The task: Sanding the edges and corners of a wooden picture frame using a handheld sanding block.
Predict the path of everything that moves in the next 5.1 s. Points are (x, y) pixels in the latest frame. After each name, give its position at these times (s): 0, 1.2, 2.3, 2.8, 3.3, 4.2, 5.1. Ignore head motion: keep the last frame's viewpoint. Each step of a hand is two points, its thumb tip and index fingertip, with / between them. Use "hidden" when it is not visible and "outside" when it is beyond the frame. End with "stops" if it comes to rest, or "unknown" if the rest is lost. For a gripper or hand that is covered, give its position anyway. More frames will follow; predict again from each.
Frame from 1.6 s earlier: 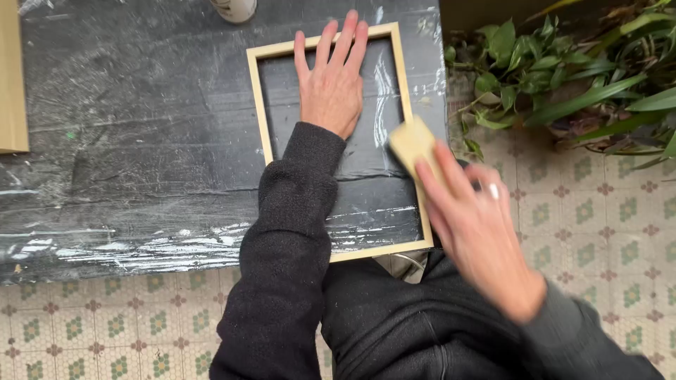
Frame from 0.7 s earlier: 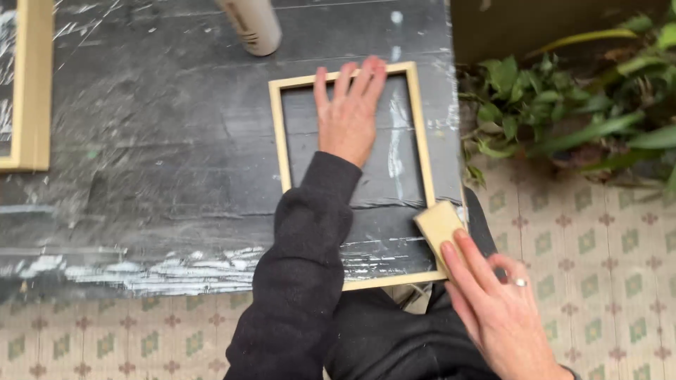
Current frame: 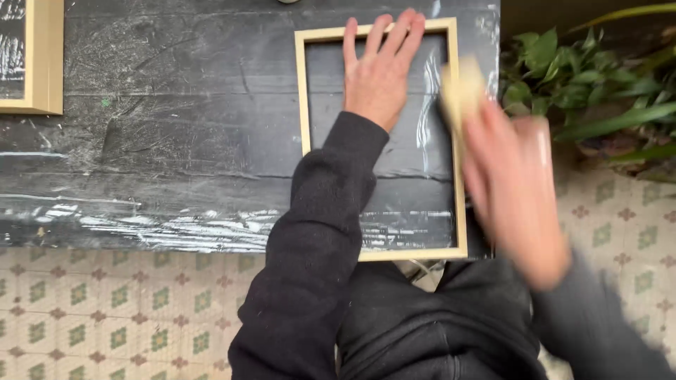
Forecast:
light wooden picture frame: (382, 137) (377, 141) (380, 146) (372, 146) (371, 152) (377, 154) (379, 154)
wooden sanding block: (472, 114) (464, 112) (468, 78) (460, 77) (465, 158) (472, 210) (478, 221)
left hand: (382, 70)/(410, 16) (388, 66)/(415, 16) (381, 80)/(416, 25) (380, 83)/(410, 30) (376, 77)/(405, 22) (386, 71)/(414, 17) (389, 78)/(413, 26)
right hand: (468, 183)/(468, 139) (463, 156)/(463, 115) (454, 113)/(463, 75) (454, 119)/(458, 75) (463, 203)/(465, 160) (467, 250)/(467, 206) (471, 256)/(471, 218)

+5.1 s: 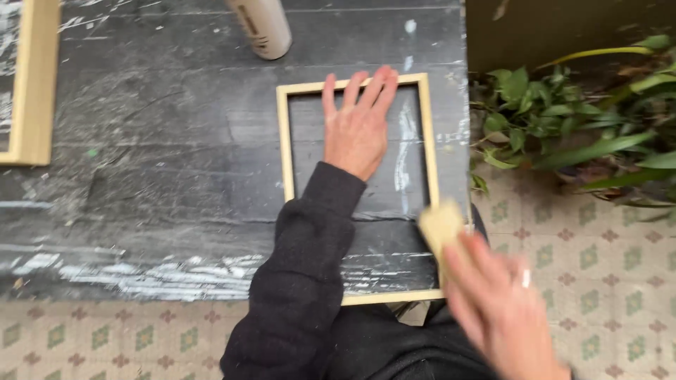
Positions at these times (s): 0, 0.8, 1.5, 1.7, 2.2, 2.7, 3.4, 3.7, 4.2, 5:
light wooden picture frame: (361, 189) (362, 188) (363, 202) (339, 207) (335, 193) (335, 190) (335, 195) (337, 199) (335, 201) (330, 205)
wooden sanding block: (456, 253) (460, 282) (564, 226) (544, 221) (471, 250) (454, 175) (456, 178) (459, 182) (464, 282) (445, 198)
left hand: (366, 118)/(384, 72) (368, 123)/(387, 78) (317, 113)/(324, 99) (241, 172)/(239, 153) (382, 146)/(403, 101) (385, 145)/(402, 101) (396, 155)/(406, 108) (391, 162)/(403, 112) (394, 161)/(406, 114) (384, 165)/(398, 120)
right hand: (452, 288)/(448, 251) (453, 294)/(449, 255) (552, 236)/(568, 195) (532, 236)/(546, 194) (474, 285)/(462, 235) (454, 229)/(452, 191) (455, 237)/(453, 197) (456, 234)/(453, 193) (456, 303)/(452, 263) (446, 237)/(440, 199)

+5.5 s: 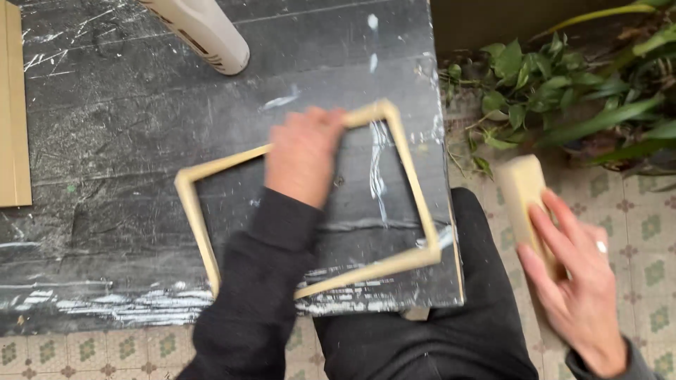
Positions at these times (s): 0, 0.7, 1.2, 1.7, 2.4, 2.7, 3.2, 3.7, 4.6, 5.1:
light wooden picture frame: (308, 208) (356, 187) (361, 193) (358, 192) (357, 187) (357, 187) (353, 179) (327, 180) (363, 209) (366, 212)
wooden sanding block: (536, 232) (452, 232) (464, 283) (459, 259) (550, 241) (549, 266) (563, 263) (535, 297) (382, 290) (389, 270)
left hand: (326, 137)/(337, 118) (357, 120)/(354, 66) (357, 127)/(362, 74) (354, 127)/(361, 76) (391, 271)/(438, 244) (435, 318)/(426, 275) (300, 255)/(273, 241) (280, 231)/(237, 213) (325, 305)/(301, 301) (327, 298)/(304, 295)
right hand: (522, 250)/(536, 209) (454, 273)/(444, 233) (460, 307)/(451, 267) (466, 298)/(452, 254) (539, 254)/(554, 218) (535, 273)/(548, 239) (596, 271)/(576, 229) (538, 315)/(548, 259) (406, 313)/(371, 293) (393, 291)/(358, 270)

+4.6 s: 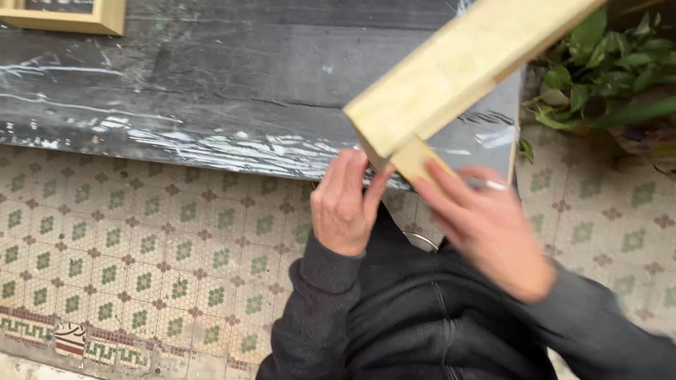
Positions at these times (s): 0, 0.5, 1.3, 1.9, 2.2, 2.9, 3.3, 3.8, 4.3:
light wooden picture frame: (459, 63) (455, 78) (461, 92) (460, 89) (447, 83) (410, 84) (418, 84) (414, 85) (423, 79)
wooden sanding block: (438, 179) (452, 157) (492, 150) (488, 158) (475, 167) (496, 118) (467, 154) (476, 134) (514, 111)
right hand: (454, 211)/(430, 175) (447, 186)/(426, 147) (480, 183)/(458, 148) (489, 195)/(467, 155) (483, 201)/(459, 156) (482, 166)/(467, 123) (476, 190)/(464, 151) (475, 174)/(465, 133) (492, 154)/(478, 108)

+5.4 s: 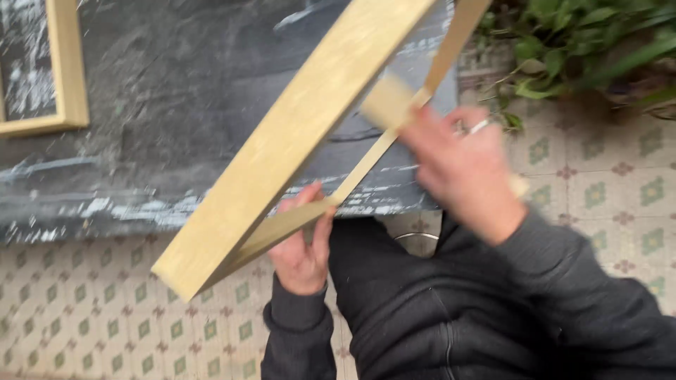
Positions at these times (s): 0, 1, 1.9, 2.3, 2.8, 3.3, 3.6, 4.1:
light wooden picture frame: (330, 132) (335, 136) (394, 120) (384, 113) (383, 119) (407, 163) (332, 107) (295, 84)
wooden sanding block: (433, 135) (451, 158) (404, 204) (410, 163) (397, 198) (386, 149) (409, 122) (448, 147)
left hand: (329, 211)/(315, 191) (326, 210)/(311, 190) (330, 221)/(327, 204) (329, 221)/(323, 208) (324, 222)/(321, 205) (342, 207)/(321, 181) (333, 200)/(317, 180) (298, 171)/(294, 163)
right hand: (425, 175)/(399, 138) (436, 175)/(414, 141) (414, 228)/(372, 190) (408, 211)/(366, 172) (416, 230)/(378, 191) (422, 152)/(421, 125) (428, 165)/(397, 122) (460, 180)/(428, 147)

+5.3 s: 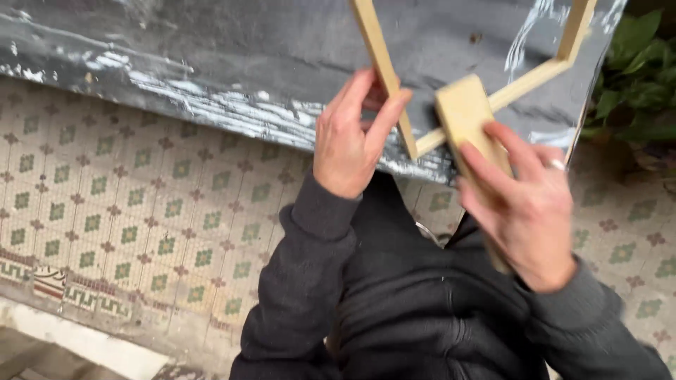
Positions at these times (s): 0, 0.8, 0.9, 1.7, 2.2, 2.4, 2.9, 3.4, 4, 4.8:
light wooden picture frame: (470, 37) (464, 42) (458, 38) (464, 39) (454, 38) (459, 48) (460, 44) outside outside outside
wooden sanding block: (483, 164) (457, 175) (449, 185) (469, 176) (448, 195) (441, 186) (458, 155) (551, 138) (474, 148) (541, 98)
left hand: (399, 97)/(386, 79) (398, 106)/(383, 87) (401, 103)/(385, 87) (403, 107)/(387, 84) (399, 100)/(384, 83) (398, 104)/(383, 88) (401, 106)/(388, 88) (407, 102)/(392, 84) (403, 100)/(397, 85) (394, 111)/(388, 100)
right hand: (467, 185)/(465, 148) (440, 197)/(439, 158) (437, 212)/(431, 176) (458, 195)/(451, 161) (435, 217)/(428, 182) (427, 203)/(423, 165) (443, 177)/(440, 138) (531, 164)/(542, 118) (474, 182)/(468, 137) (537, 139)/(539, 93)

